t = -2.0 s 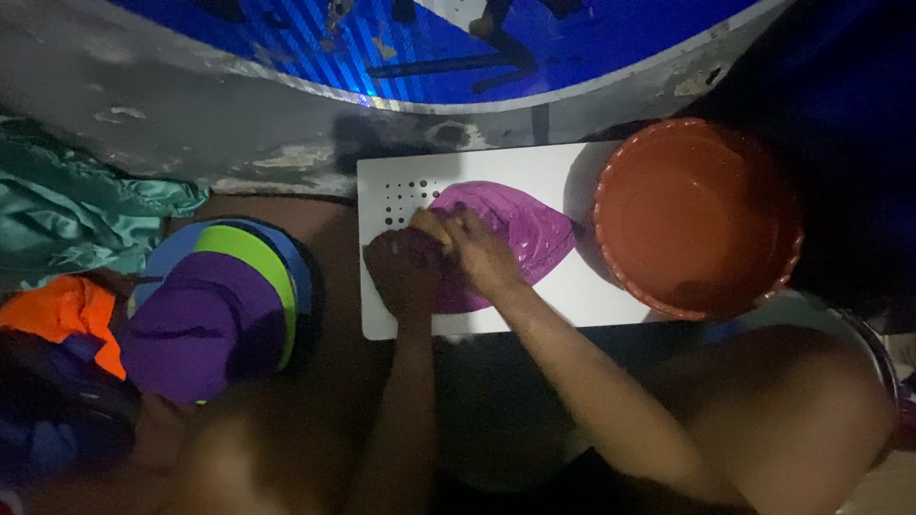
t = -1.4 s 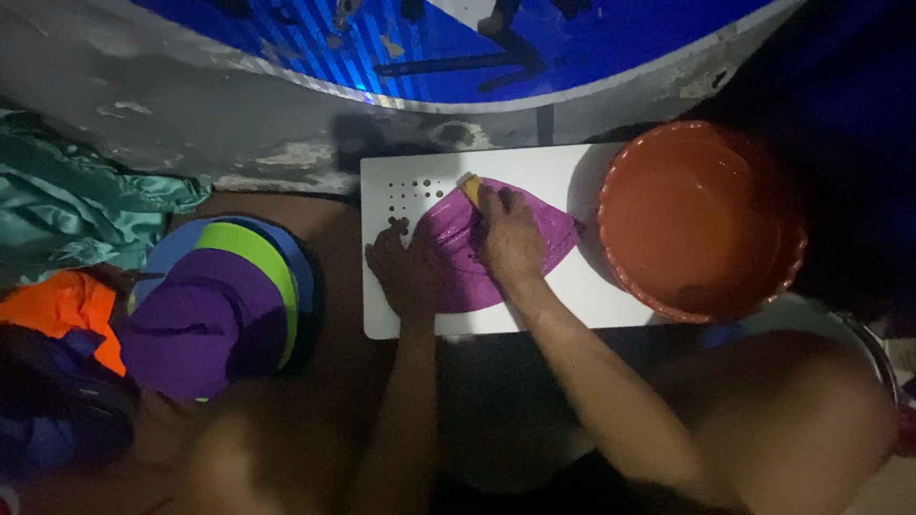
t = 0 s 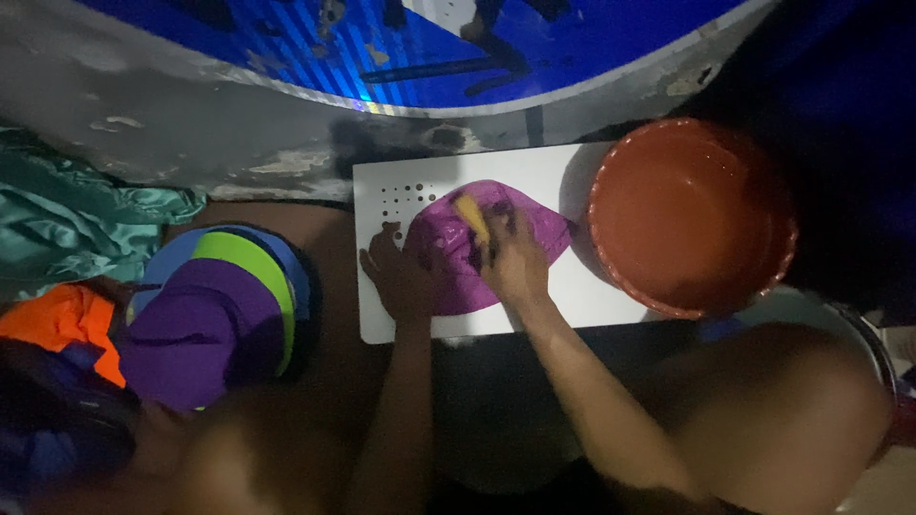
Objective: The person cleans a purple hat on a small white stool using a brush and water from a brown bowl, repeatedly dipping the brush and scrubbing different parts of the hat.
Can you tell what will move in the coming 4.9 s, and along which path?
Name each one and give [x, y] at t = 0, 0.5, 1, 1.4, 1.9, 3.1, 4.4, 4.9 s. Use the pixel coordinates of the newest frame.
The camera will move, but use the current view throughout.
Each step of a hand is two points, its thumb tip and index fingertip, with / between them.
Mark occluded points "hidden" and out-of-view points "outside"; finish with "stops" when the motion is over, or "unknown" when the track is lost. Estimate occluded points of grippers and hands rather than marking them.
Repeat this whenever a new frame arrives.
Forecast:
magenta-purple wet bucket hat: [479, 246] [482, 246] [481, 247] [483, 246] [479, 246] [466, 253] stops
yellow scrub brush: [474, 217] [500, 213] [497, 198] [455, 214] [491, 184] [536, 204] [490, 185] [524, 175]
left hand: [440, 243]/[401, 225] [446, 244]/[405, 227] [449, 243]/[414, 228] [451, 244]/[406, 223] [451, 244]/[416, 230] [483, 255]/[465, 214] [472, 260]/[457, 210] [475, 252]/[455, 209]
right hand: [481, 241]/[484, 214] [508, 252]/[510, 202] [497, 222]/[512, 193] [468, 232]/[456, 202] [503, 211]/[495, 182] [529, 229]/[545, 201] [500, 215]/[495, 183] [556, 203]/[546, 172]

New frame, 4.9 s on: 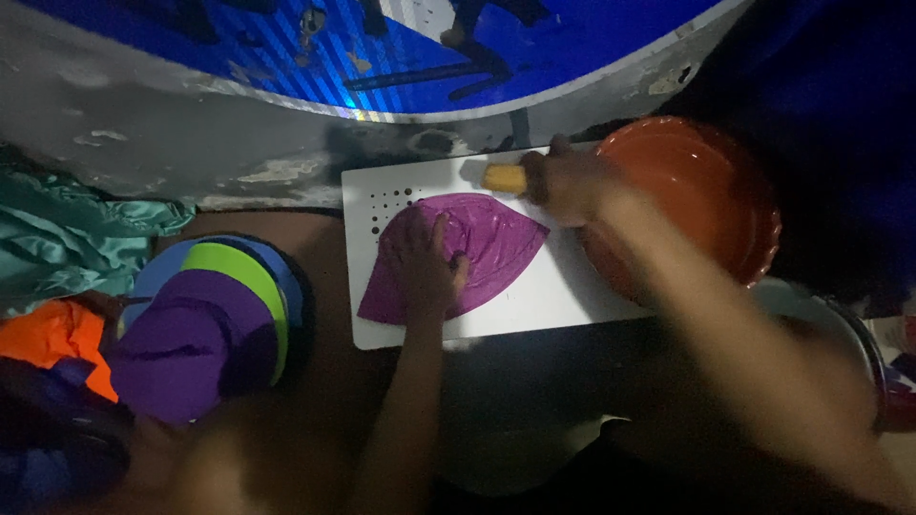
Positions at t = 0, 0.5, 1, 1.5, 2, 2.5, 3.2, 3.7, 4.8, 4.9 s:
yellow scrub brush: [508, 177] [653, 180] [648, 176] [652, 172] [667, 169] [657, 173] [653, 172] [587, 153] [455, 233] [463, 230]
left hand: [463, 255]/[442, 213] [479, 262]/[426, 222] [471, 255]/[416, 218] [474, 252]/[417, 219] [471, 247]/[415, 213] [474, 248]/[414, 213] [474, 250]/[418, 216] stops
right hand: [541, 204]/[531, 173] [649, 197]/[656, 195] [658, 206]/[667, 205] [646, 197]/[659, 201] [671, 175]/[685, 191] [675, 202]/[653, 179] [651, 185]/[662, 169] [585, 172]/[584, 150] [472, 234]/[450, 220] [484, 236]/[458, 218]

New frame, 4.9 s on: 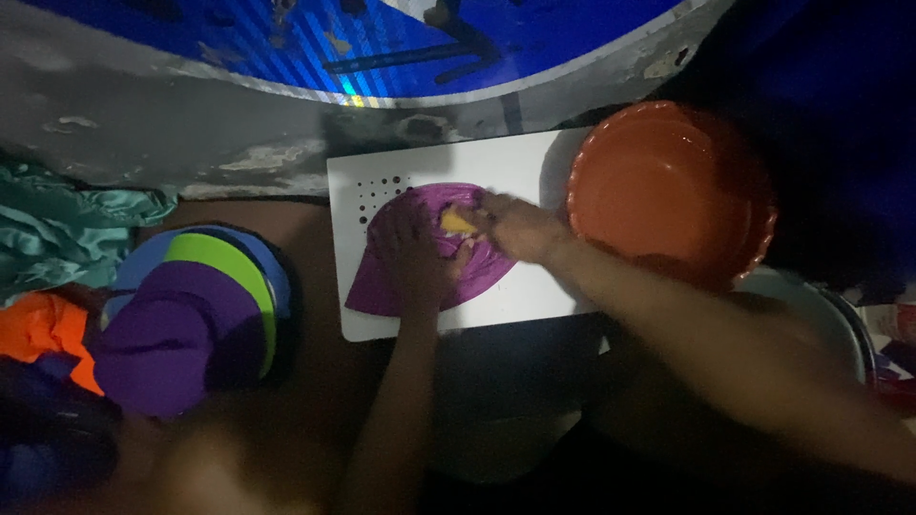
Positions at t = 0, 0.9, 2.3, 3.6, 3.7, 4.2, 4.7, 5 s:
yellow scrub brush: [461, 223] [472, 185] [458, 204] [458, 168] [445, 195] [468, 164] [448, 187] [477, 187]
right hand: [482, 229]/[456, 210] [478, 212]/[479, 184] [478, 220]/[457, 195] [470, 184]/[471, 169] [455, 206]/[449, 195] [477, 165]/[480, 157] [468, 199]/[469, 171] [502, 198]/[506, 198]

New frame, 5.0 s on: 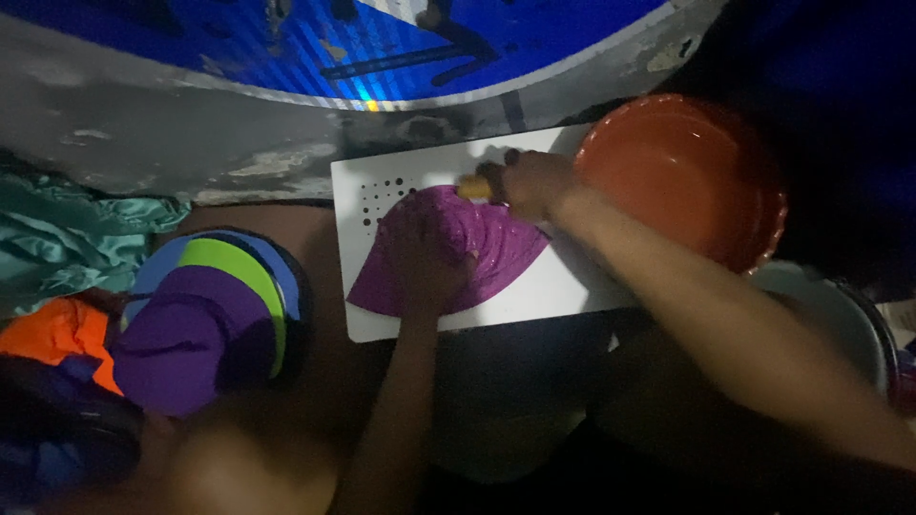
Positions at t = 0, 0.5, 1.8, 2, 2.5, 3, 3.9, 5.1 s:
magenta-purple wet bucket hat: [445, 250] [438, 253] [453, 240] [447, 241] [463, 246] stops
yellow scrub brush: [478, 187] [503, 206] [472, 246] [486, 235] [464, 218] [448, 214] [467, 183] [462, 278]
left hand: [473, 260]/[437, 212] [476, 257]/[419, 209] [386, 225]/[389, 210] [400, 228]/[392, 219] [433, 241]/[415, 225] [431, 249]/[403, 229] [437, 251]/[414, 229] [402, 235]/[406, 241]
right hand: [503, 198]/[508, 198] [513, 233]/[522, 224] [494, 274]/[500, 276] [498, 258]/[475, 226] [491, 251]/[464, 216] [457, 224]/[459, 202] [479, 210]/[470, 186] [488, 269]/[465, 262]

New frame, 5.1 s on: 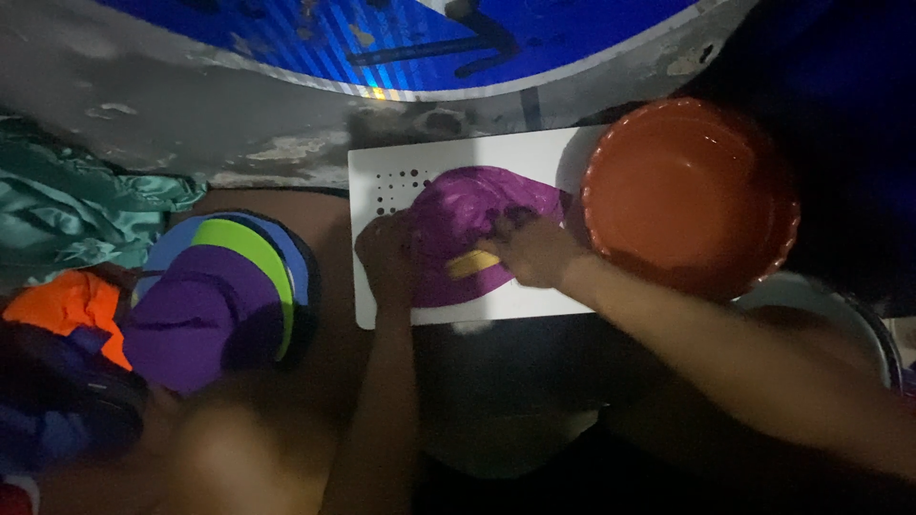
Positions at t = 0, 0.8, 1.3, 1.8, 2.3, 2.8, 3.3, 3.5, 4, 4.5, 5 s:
yellow scrub brush: [472, 262] [480, 261] [505, 275] [473, 254] [490, 193] [462, 226] [463, 256] [487, 220] [493, 235] [518, 225] [517, 232]
left hand: [418, 215]/[421, 222] [427, 218]/[422, 214] [422, 220]/[416, 214] [436, 209]/[423, 206] [440, 225]/[415, 200] [432, 224]/[413, 206] [439, 233]/[414, 210] [428, 221]/[415, 206] [428, 232]/[419, 214] stops
right hand: [499, 253]/[477, 246] [512, 249]/[505, 253] [536, 263]/[507, 254] [507, 265]/[479, 242] [503, 180]/[505, 180] [487, 241]/[466, 212] [506, 261]/[469, 241] [525, 245]/[513, 225] [506, 272]/[513, 266] [519, 275]/[519, 213] [504, 277]/[520, 222]

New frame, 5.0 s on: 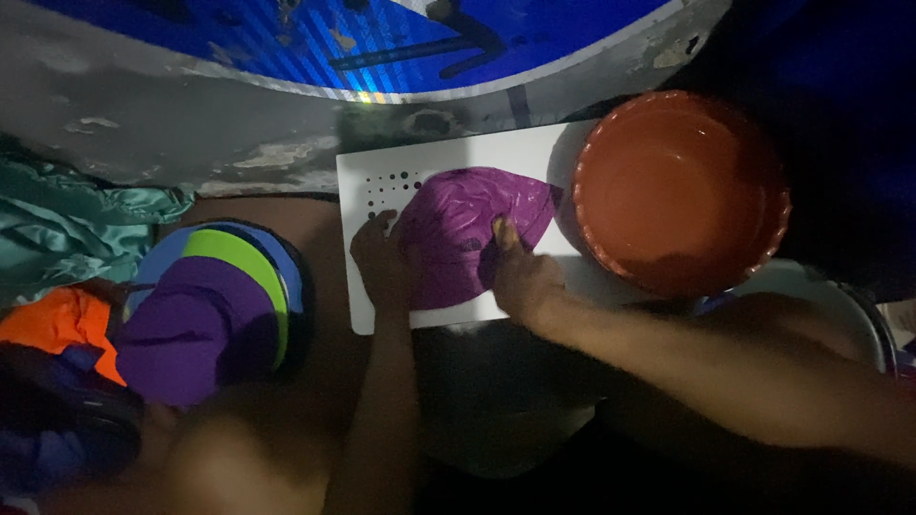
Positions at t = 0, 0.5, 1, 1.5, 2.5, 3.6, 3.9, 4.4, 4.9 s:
magenta-purple wet bucket hat: [467, 235] [467, 234] [463, 234] [476, 223] [481, 217] stops
yellow scrub brush: [504, 233] [490, 204] [458, 243] [470, 197] [435, 280] [440, 295] [476, 283] [490, 276] [501, 257]
left hand: [407, 235]/[405, 217] [404, 238]/[405, 219] [401, 237]/[394, 215] [475, 258]/[430, 235] [380, 239]/[389, 229] [418, 226]/[425, 221] [422, 235]/[425, 224] [430, 232]/[430, 226] [440, 230]/[429, 223]
right hand: [492, 279]/[506, 223] [502, 248]/[501, 215] [488, 282]/[491, 278] [490, 237]/[495, 225] [464, 280]/[453, 258] [468, 298]/[476, 290] [495, 267]/[501, 266] [505, 253]/[506, 254] [512, 228]/[520, 227]

